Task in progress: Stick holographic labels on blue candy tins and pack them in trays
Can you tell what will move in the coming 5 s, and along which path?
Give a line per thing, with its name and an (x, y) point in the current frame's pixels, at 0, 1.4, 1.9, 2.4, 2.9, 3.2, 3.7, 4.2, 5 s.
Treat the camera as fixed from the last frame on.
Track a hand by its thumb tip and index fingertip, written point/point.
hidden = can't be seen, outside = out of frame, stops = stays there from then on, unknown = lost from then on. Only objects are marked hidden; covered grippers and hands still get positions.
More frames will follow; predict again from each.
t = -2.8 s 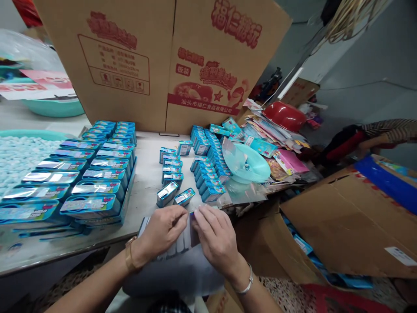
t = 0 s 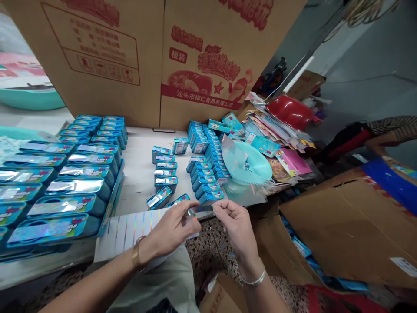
holographic label sheet: (140, 239) (140, 239) (140, 239) (140, 239) (140, 239) (140, 239) (160, 245) (174, 261) (183, 260)
small holographic label: (203, 209) (211, 194) (211, 188) (206, 185) (207, 187) stops
left hand: (199, 218)/(202, 209) (204, 194)/(200, 198) (207, 191)/(204, 199) (200, 185)/(198, 194) (201, 188)/(196, 194) (193, 180)/(194, 181) (173, 223)/(174, 218) (183, 222)/(184, 233) (186, 220)/(188, 230)
right hand: (215, 205)/(214, 212) (222, 188)/(223, 191) (218, 180)/(221, 176) (216, 182)/(216, 175) (218, 184)/(216, 176) (220, 194)/(219, 189) (189, 220)/(184, 210) (197, 228)/(184, 221) (213, 221)/(208, 199)

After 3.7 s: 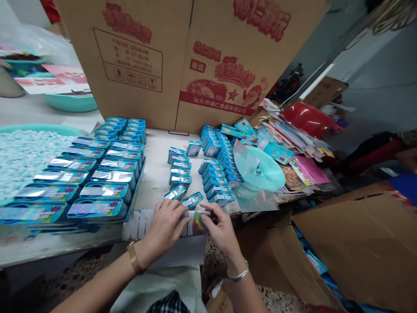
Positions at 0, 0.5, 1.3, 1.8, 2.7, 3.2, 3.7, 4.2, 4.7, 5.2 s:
holographic label sheet: (175, 237) (187, 252) (194, 254) (191, 267) (179, 247) (205, 243) stops
small holographic label: hidden hidden (217, 199) (212, 214) (249, 199) (222, 184) (217, 177) (215, 178) (221, 167) (218, 169)
left hand: (188, 216)/(189, 213) (199, 216)/(199, 226) (202, 214)/(203, 223) (206, 219)/(201, 232) (191, 215)/(195, 199) (218, 181)/(214, 191) (211, 175)/(208, 180) (210, 180)/(206, 184) (215, 162)/(214, 159) (209, 173)/(215, 165)
right hand: (203, 216)/(199, 205) (211, 222)/(200, 214) (228, 216)/(225, 195) (222, 236)/(215, 222) (248, 201)/(258, 181) (232, 179)/(239, 166) (226, 175)/(230, 162) (224, 177)/(227, 163) (232, 167)/(230, 160) (225, 170)/(227, 163)

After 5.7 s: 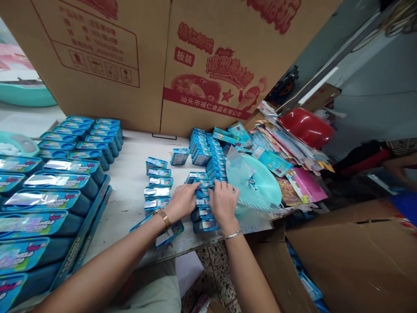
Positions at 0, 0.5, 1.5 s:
left hand: (193, 195)/(202, 184) (203, 186)/(205, 185) (193, 189)/(189, 197)
right hand: (212, 188)/(215, 184) (220, 192)/(216, 195) (206, 188)/(204, 190)

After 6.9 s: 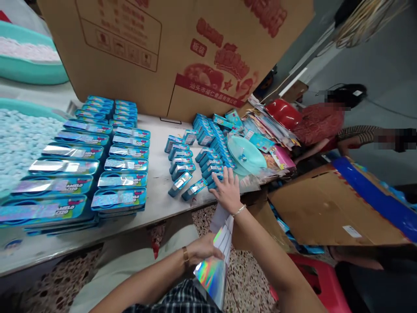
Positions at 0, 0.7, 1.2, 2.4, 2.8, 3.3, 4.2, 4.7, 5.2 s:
holographic label sheet: (216, 256) (216, 250) (218, 252) (226, 259) (212, 257) (245, 249) (258, 267) (247, 262) (229, 243)
left hand: (226, 259)/(226, 253) (223, 257)/(224, 248) (224, 258)/(224, 249) (221, 256)/(223, 251) (209, 250)/(211, 249) (203, 275)/(212, 273) (246, 250)/(240, 257) (260, 228)/(249, 194) (220, 240)/(227, 224)
right hand: (210, 190)/(213, 175) (214, 188)/(214, 178) (217, 188)/(214, 178) (262, 191)/(260, 183) (251, 245)/(232, 240) (310, 249)/(286, 231) (300, 252)/(305, 247) (279, 233)/(275, 219) (260, 230)/(257, 221)

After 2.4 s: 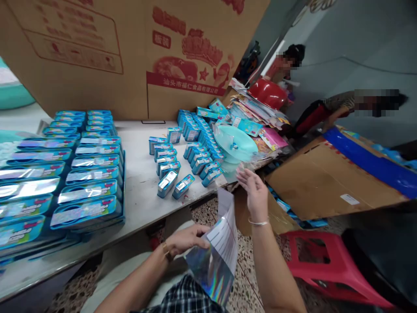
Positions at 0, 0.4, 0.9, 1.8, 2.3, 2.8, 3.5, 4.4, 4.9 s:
holographic label sheet: (216, 252) (206, 252) (233, 240) (249, 255) (227, 254) (204, 238) (188, 258) (194, 256) (181, 268)
left hand: (210, 251)/(215, 245) (195, 247)/(200, 245) (193, 272)/(203, 269) (227, 242)/(224, 250) (236, 217)/(225, 185) (198, 237)/(205, 219) (187, 244)/(204, 221) (190, 245)/(205, 228) (204, 237)/(200, 245)
right hand: (247, 178)/(246, 171) (248, 233)/(229, 232) (296, 229)/(274, 214) (293, 232)/(299, 226) (257, 219)/(252, 206) (235, 219)/(226, 212) (225, 220)/(227, 220) (229, 229)/(230, 236) (216, 234)/(215, 236)

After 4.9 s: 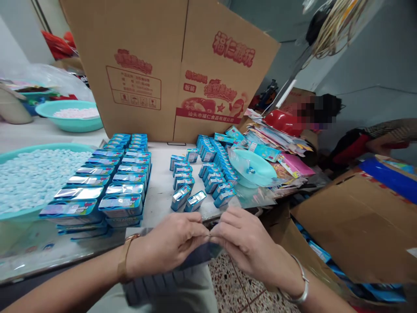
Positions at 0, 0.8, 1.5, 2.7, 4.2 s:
holographic label sheet: (182, 263) (189, 244) (180, 248) (178, 249) (200, 240)
left hand: (206, 239)/(202, 250) (186, 234)/(195, 220) (183, 225)/(190, 220) (177, 220)/(186, 209) (196, 209)/(198, 219)
right hand: (216, 238)/(216, 242) (202, 228)/(194, 225) (198, 226)/(192, 227) (194, 221)/(195, 229) (210, 215)/(204, 204)

